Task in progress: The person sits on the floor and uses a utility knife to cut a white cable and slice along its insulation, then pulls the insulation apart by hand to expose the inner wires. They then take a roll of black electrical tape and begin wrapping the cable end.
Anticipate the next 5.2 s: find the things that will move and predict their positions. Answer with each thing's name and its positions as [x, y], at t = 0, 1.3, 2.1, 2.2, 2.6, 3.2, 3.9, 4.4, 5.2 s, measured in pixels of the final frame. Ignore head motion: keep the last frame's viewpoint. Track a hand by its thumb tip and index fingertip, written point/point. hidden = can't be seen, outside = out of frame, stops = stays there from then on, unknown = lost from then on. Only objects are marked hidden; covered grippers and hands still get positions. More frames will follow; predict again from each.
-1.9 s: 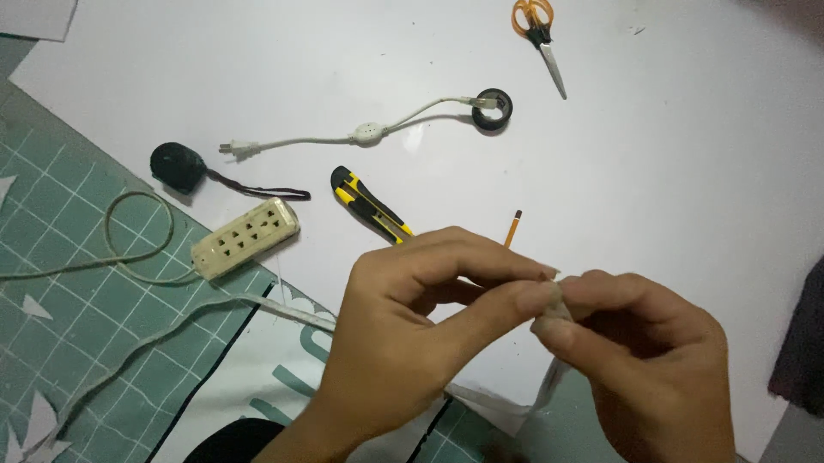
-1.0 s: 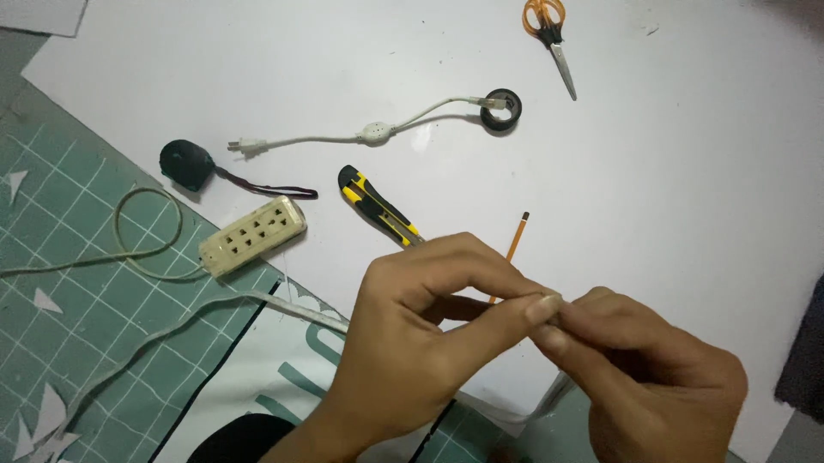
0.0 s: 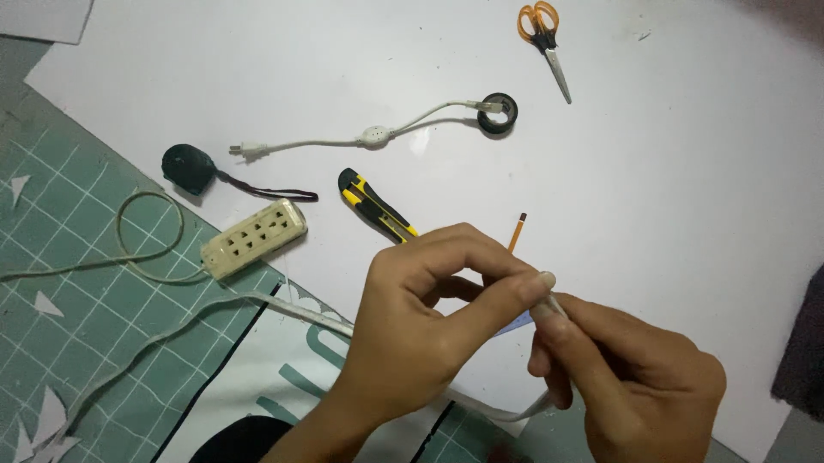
left hand: [536, 293]/[533, 300] [527, 283]/[525, 297] [535, 272]/[534, 276] [533, 274]/[535, 271] [530, 274]/[529, 285] [547, 304]/[534, 305] [535, 283]/[555, 262] [535, 288]/[551, 259] [529, 282]/[547, 250]
right hand: [551, 317]/[543, 299] [557, 317]/[529, 301] [552, 291]/[528, 272] [555, 290]/[530, 274] [556, 296]/[520, 293] [559, 315]/[526, 301] [573, 301]/[531, 303] [579, 303]/[539, 290] [561, 308]/[536, 282]

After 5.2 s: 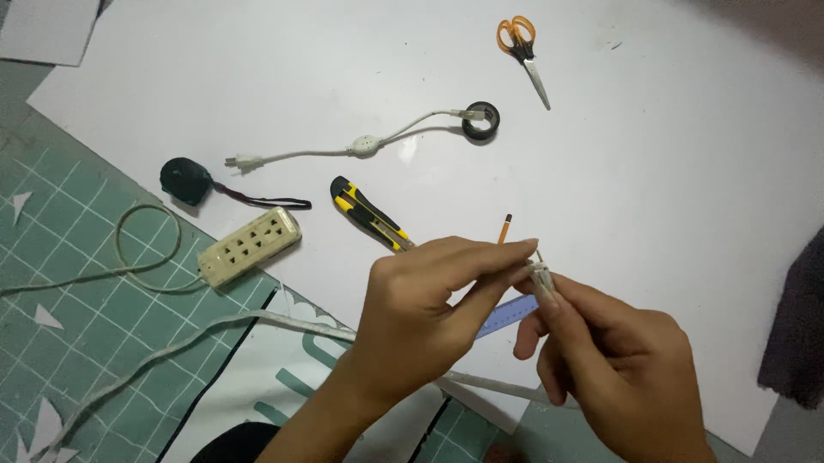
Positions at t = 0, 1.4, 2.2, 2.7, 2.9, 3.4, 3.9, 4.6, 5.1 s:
long flat white cable: [277, 318] [287, 326] [291, 300] [289, 296] [278, 298] [276, 306] [281, 302] [288, 300] [279, 303]
black electrical tape roll: [480, 121] [480, 121] [456, 115] [438, 123] [436, 163] [480, 213] [494, 217] [482, 218] [481, 224]
left hand: [516, 277]/[530, 245] [395, 220]/[405, 211] [368, 174]/[385, 175] [338, 161]/[377, 166] [401, 185]/[410, 154] [488, 266]/[459, 166] [499, 266]/[473, 184] [493, 252]/[480, 220] [479, 254]/[478, 221]
right hand: [549, 304]/[525, 281] [409, 220]/[399, 251] [455, 97]/[457, 79] [463, 158]/[462, 151] [472, 211]/[464, 187] [519, 274]/[504, 223] [545, 237]/[514, 248] [548, 211]/[509, 215] [544, 231]/[502, 235]

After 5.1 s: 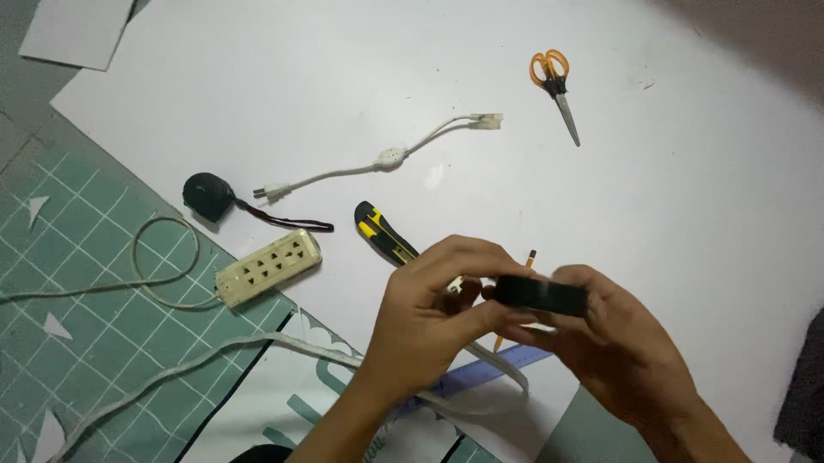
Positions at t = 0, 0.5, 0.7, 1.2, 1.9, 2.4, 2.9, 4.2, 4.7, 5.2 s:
black electrical tape roll: [539, 296] [536, 292] [535, 294] [537, 304] [540, 313] [532, 314] [529, 321] [536, 324] [531, 324] [525, 309]
left hand: [518, 309]/[522, 275] [523, 310]/[523, 277] [518, 311]/[517, 273] [515, 310]/[522, 278] [528, 322]/[531, 286] [521, 309]/[529, 272] [518, 310]/[531, 273] [526, 316]/[535, 286] [523, 314]/[529, 289] [512, 298]/[519, 276]
right hand: [592, 291]/[540, 284] [585, 323]/[556, 270] [575, 331]/[554, 282] [567, 354]/[555, 284] [597, 335]/[582, 288] [567, 311]/[562, 296] [566, 312]/[556, 303] [573, 319]/[570, 303] [566, 304]/[563, 317] [597, 278]/[586, 279]

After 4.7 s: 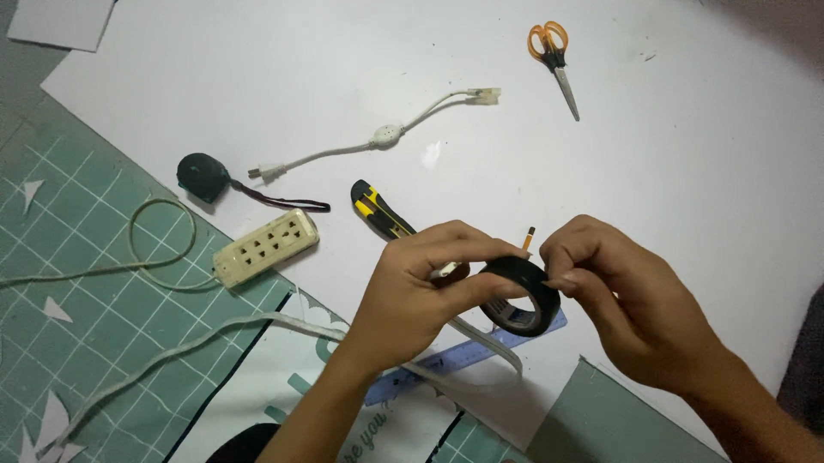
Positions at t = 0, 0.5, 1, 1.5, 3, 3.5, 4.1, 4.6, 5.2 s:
black electrical tape roll: [519, 296] [511, 279] [512, 278] [515, 283] [514, 257] [506, 251] [507, 246] [504, 243] [517, 254]
left hand: [513, 288]/[519, 263] [501, 272]/[509, 251] [501, 270]/[507, 244] [501, 281]/[506, 248] [524, 314]/[514, 289] [532, 302]/[510, 276] [534, 298]/[515, 269] [534, 289]/[514, 269] [543, 298]/[524, 279]
right hand: [557, 277]/[555, 290] [588, 249]/[578, 251] [635, 236]/[571, 230] [675, 250]/[563, 230] [568, 301]/[613, 234] [554, 259]/[550, 239] [560, 236]/[550, 232] [551, 252]/[541, 225] [568, 237]/[557, 235]

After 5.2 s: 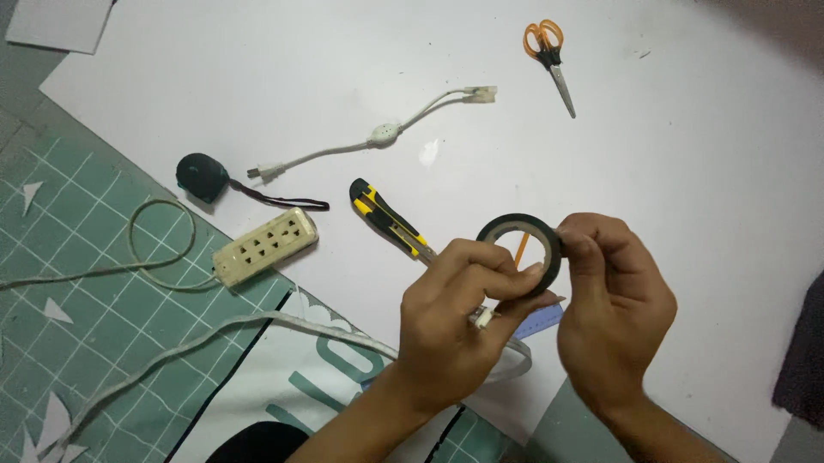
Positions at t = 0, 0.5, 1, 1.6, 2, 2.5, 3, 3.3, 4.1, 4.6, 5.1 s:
long flat white cable: [292, 322] [293, 322] [299, 315] [302, 313] stops
black electrical tape roll: [519, 256] [523, 253] [542, 256] [547, 264] [544, 267] [568, 289] [554, 277] [500, 235] [559, 281] [546, 282] [553, 291]
left hand: [545, 301]/[527, 281] [542, 306]/[517, 277] [554, 307]/[540, 273] [550, 315]/[536, 278] [560, 319]/[540, 288] [583, 342]/[557, 320] [565, 329]/[538, 299] [516, 283]/[493, 250] [571, 330]/[551, 295] [482, 231]/[500, 235] [570, 333]/[538, 258]
right hand: [571, 239]/[560, 236] [564, 259]/[554, 230] [582, 244]/[577, 233] [644, 223]/[579, 232] [587, 261]/[569, 237] [618, 244]/[599, 239] [636, 229]/[590, 211] [582, 260]/[602, 199] [605, 251]/[554, 234] [595, 246]/[561, 262] [570, 240]/[528, 258]

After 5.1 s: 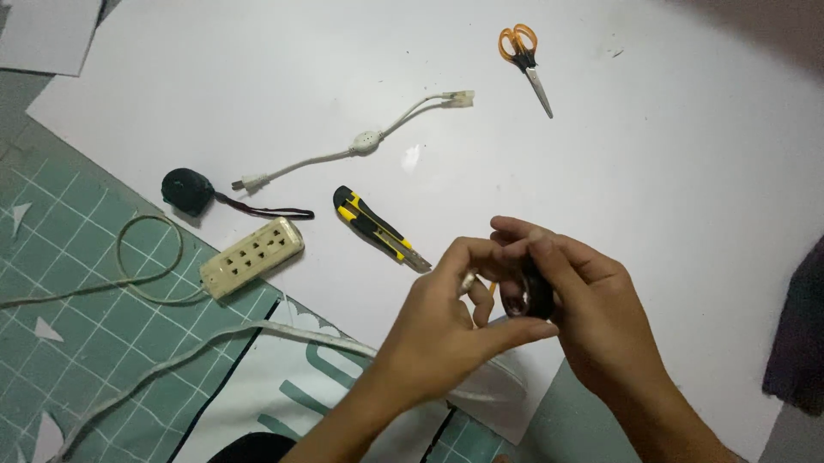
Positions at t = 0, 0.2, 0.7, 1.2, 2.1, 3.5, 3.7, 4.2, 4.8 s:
long flat white cable: [283, 329] [281, 330] [282, 328] [285, 328] [262, 310] [258, 327] stops
black electrical tape roll: [528, 289] [514, 266] [510, 264] [552, 261] [542, 292] [537, 314] [538, 315] [537, 320] [539, 313]
left hand: [543, 331]/[512, 258] [529, 304]/[493, 241] [512, 285]/[505, 267] [454, 266]/[469, 250] [485, 284]/[478, 291] [503, 295]/[494, 300] [502, 295]/[495, 298] [495, 293]/[490, 291] [493, 294]/[514, 268]
right hand: [542, 238]/[505, 259] [548, 242]/[521, 226] [516, 316]/[523, 274] [555, 289]/[553, 293] [540, 338]/[548, 259] [533, 353]/[553, 248] [532, 353]/[554, 248] [530, 360]/[554, 250] [536, 353]/[561, 238]

